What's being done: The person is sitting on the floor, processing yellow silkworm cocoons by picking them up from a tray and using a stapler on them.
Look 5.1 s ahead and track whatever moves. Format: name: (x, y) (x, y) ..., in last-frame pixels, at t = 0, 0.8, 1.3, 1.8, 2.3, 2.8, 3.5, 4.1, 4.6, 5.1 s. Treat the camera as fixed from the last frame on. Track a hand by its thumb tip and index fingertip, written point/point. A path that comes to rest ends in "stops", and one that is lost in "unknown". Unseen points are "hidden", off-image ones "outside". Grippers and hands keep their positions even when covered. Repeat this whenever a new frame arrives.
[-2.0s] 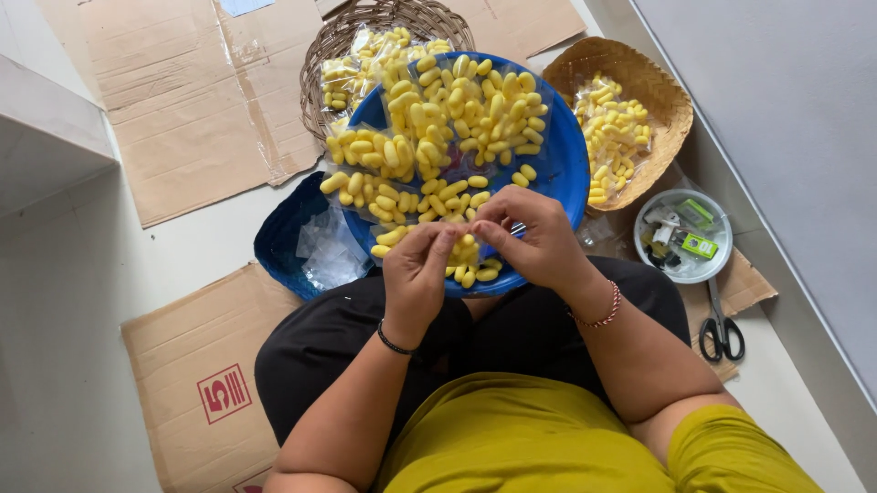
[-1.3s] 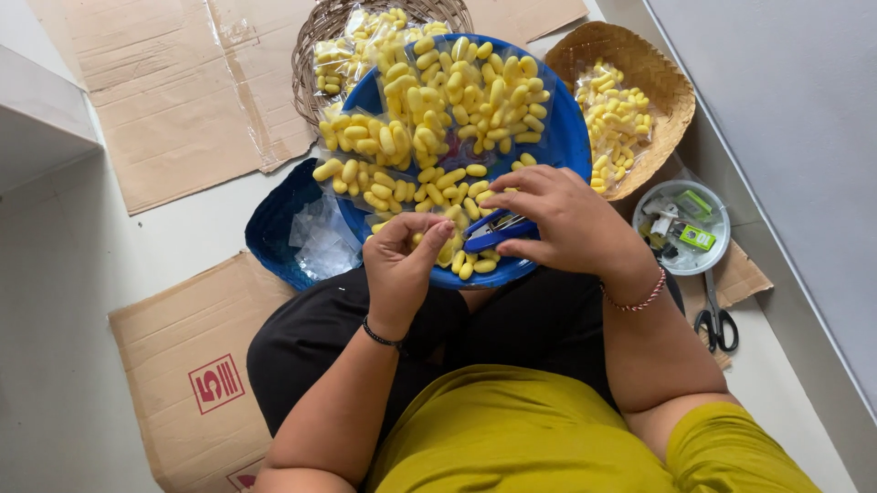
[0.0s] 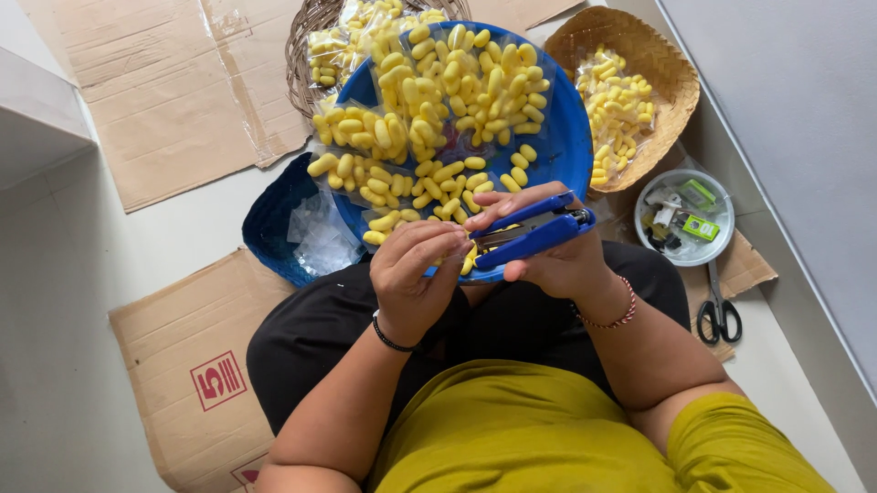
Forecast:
blue stapler: (534, 230) (524, 249) (524, 258) (530, 223) (535, 213) (541, 217) (534, 219) (538, 217) (535, 221) (527, 254)
small clear bag of yellow cocoons: (460, 255) (458, 259) (459, 266) (457, 243) (446, 238) (449, 240) (454, 245) (456, 245) (458, 243) (458, 253)
left hand: (469, 240)/(466, 235) (497, 268)/(475, 225) (502, 273)/(481, 237) (483, 250)/(465, 213) (462, 232)/(455, 217) (461, 229)/(451, 221) (473, 236)/(469, 229) (476, 238)/(471, 228) (487, 254)/(471, 214) (500, 274)/(481, 220)
right hand: (501, 279)/(508, 216) (483, 295)/(496, 235) (481, 303)/(493, 244) (489, 265)/(503, 213) (496, 257)/(510, 202) (505, 266)/(516, 193) (500, 269)/(506, 205) (508, 266)/(512, 201) (496, 272)/(507, 207) (487, 302)/(499, 237)

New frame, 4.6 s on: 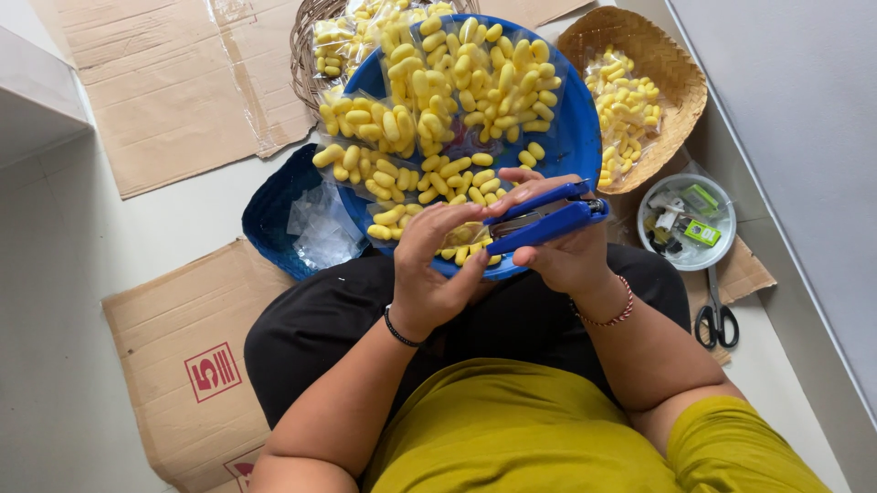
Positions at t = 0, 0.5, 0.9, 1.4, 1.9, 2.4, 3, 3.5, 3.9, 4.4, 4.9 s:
blue stapler: (545, 216) (536, 249) (529, 262) (533, 221) (505, 192) (495, 177) stops
small clear bag of yellow cocoons: (466, 237) (466, 247) (463, 265) (469, 252) (431, 213) (468, 237) (473, 271) (517, 223) (633, 67) hidden hidden
small clear bag of yellow cocoons: (488, 110) (488, 110) (488, 110) (488, 110) (488, 110) (488, 110) (488, 110) (488, 110) (488, 110) (477, 66) (453, 160)
left hand: (495, 249)/(481, 208) (507, 270)/(491, 214) (510, 273)/(494, 235) (494, 262)/(495, 213) (452, 225)/(427, 180) (482, 259)/(464, 218) (505, 302)/(481, 260) (510, 258)/(473, 190) (337, 125)/(327, 102) (389, 145)/(383, 128) (479, 199)/(470, 165)
right hand: (504, 267)/(518, 202) (494, 297)/(508, 232) (489, 304)/(502, 242) (501, 264)/(512, 209) (495, 214)/(507, 170) (474, 266)/(486, 260) (480, 304)/(488, 295) (546, 232)/(546, 224) (665, 33)/outside (493, 97)/(493, 99) (475, 181)/(468, 178)

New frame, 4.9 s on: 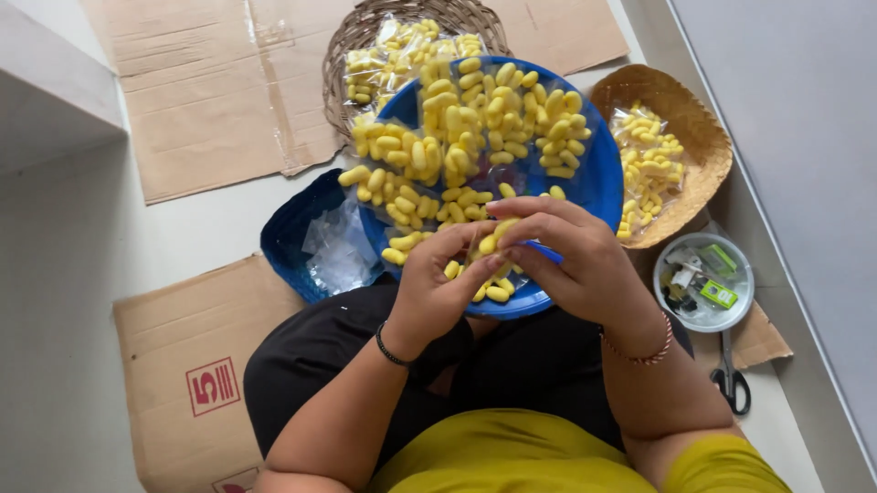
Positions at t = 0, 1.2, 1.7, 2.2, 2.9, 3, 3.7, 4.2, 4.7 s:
small clear bag of yellow cocoons: (491, 244) (500, 252) (501, 250) (500, 270) stops
left hand: (507, 263)/(500, 228) (500, 270)/(487, 249) (490, 266)/(480, 226) (483, 257)/(475, 253) (514, 290)/(499, 244) (506, 285)/(493, 249) (509, 285)/(497, 247) (518, 294)/(508, 248) (509, 280)/(500, 237)
right hand: (505, 248)/(499, 246) (499, 268)/(498, 252) (506, 265)/(503, 249) (504, 269)/(501, 255) (517, 250)/(513, 248) (511, 262)/(511, 250) (515, 276)/(519, 243) (513, 287)/(519, 277) (534, 303)/(513, 244)

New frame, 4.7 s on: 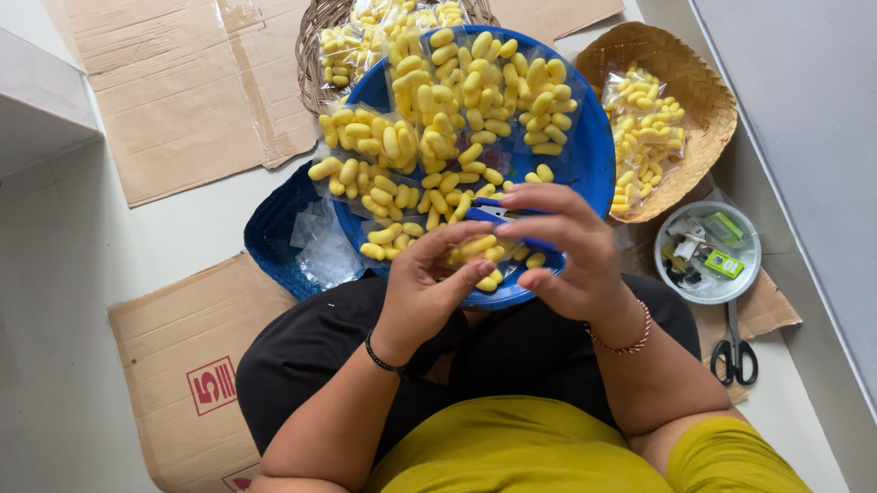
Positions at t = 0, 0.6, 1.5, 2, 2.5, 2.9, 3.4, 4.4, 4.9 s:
blue stapler: (510, 219) (510, 219) (510, 219) (515, 223) (571, 276) (556, 273) (562, 279) (560, 305) (569, 250)
small clear bag of yellow cocoons: (480, 252) (469, 248) (433, 258) (429, 260) (461, 273) (467, 281) (473, 282) (475, 299) (468, 261)
left hand: (496, 266)/(485, 221) (505, 288)/(487, 218) (468, 253)/(459, 254) (463, 246)/(456, 247) (476, 260)/(474, 260) (484, 267)/(484, 269) (492, 278)/(491, 261) (523, 308)/(515, 269) (482, 262)/(480, 239)
right hand: (517, 292)/(495, 229) (497, 250)/(499, 248) (518, 237)/(515, 224) (515, 242)/(524, 201) (534, 326)/(546, 250) (524, 324)/(529, 256) (524, 329)/(531, 264) (518, 340)/(529, 282) (533, 300)/(544, 238)

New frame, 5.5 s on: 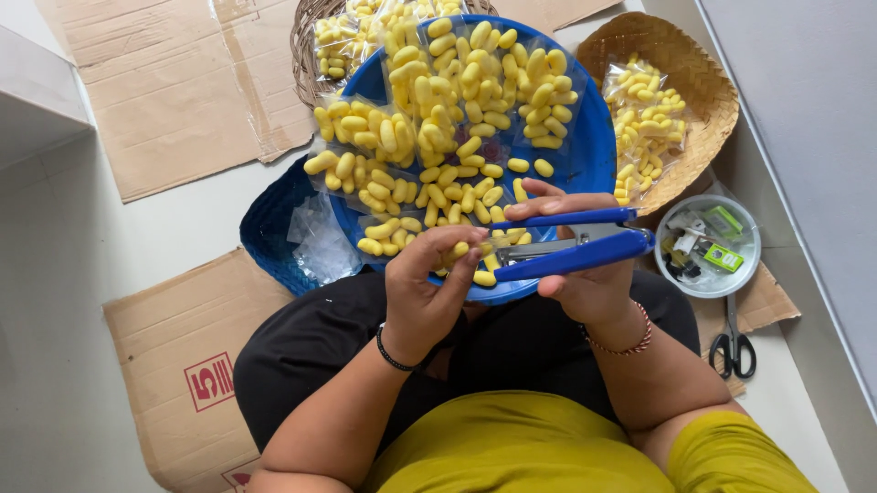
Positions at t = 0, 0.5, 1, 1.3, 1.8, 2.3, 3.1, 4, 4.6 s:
blue stapler: (573, 244) (560, 262) (557, 288) (554, 274) (518, 195) (506, 202) stops
small clear bag of yellow cocoons: (469, 255) (467, 264) (476, 277) (475, 275) (456, 238) (481, 228) (466, 243) (482, 253) (466, 234)
left hand: (478, 248)/(479, 238) (491, 261)/(495, 239) (520, 297)/(504, 253) (520, 291)/(509, 249) (471, 252)/(449, 227) (474, 236)/(441, 221) (499, 252)/(518, 232) (461, 232)/(504, 192) (460, 223)/(500, 190)
right hand: (540, 297)/(547, 216) (516, 307)/(532, 241) (508, 326)/(528, 262) (508, 313)/(524, 253) (514, 220)/(518, 172) (468, 260)/(493, 237) (483, 269)/(495, 259) (495, 278)/(509, 226) (501, 274)/(515, 206)

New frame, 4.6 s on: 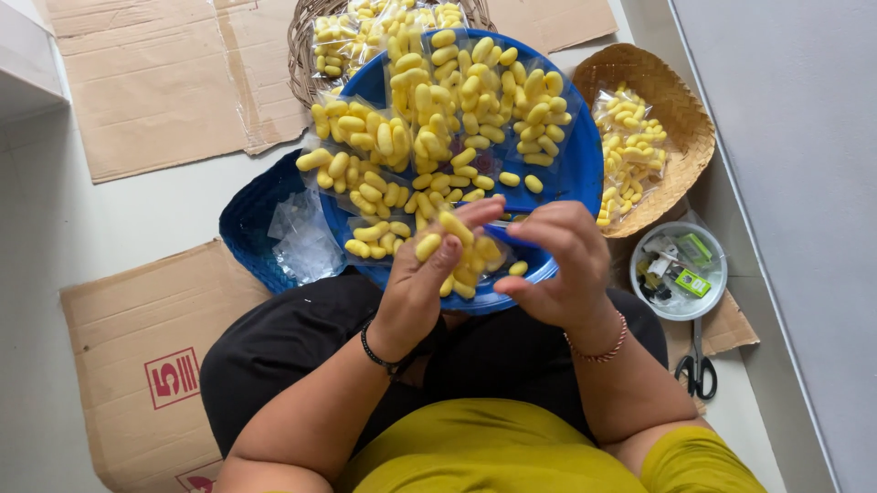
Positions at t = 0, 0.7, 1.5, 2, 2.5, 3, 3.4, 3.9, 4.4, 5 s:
small clear bag of yellow cocoons: (459, 246) (450, 236) (688, 94) (645, 115) hidden hidden hidden hidden hidden hidden
small clear bag of yellow cocoons: (541, 130) (541, 130) (541, 130) (541, 130) (553, 122) (465, 242) (469, 250) (474, 253) (478, 265) (465, 276)
left hand: (454, 235)/(494, 205) (439, 233)/(468, 179) (418, 241)/(414, 171) (454, 243)/(451, 191) (449, 242)/(447, 198) (458, 243)/(453, 218) (476, 262)/(466, 226) (478, 264)/(472, 244) (477, 269)/(469, 260) (468, 265)/(447, 260)
right hand: (491, 289)/(508, 221) (461, 302)/(469, 253) (685, 119)/(721, 93) (570, 132)/(578, 123) (573, 139)/(577, 144) (480, 246)/(486, 243) (488, 244)/(491, 247) (478, 261)/(485, 242) (485, 257)/(481, 255) (484, 253)/(479, 253)

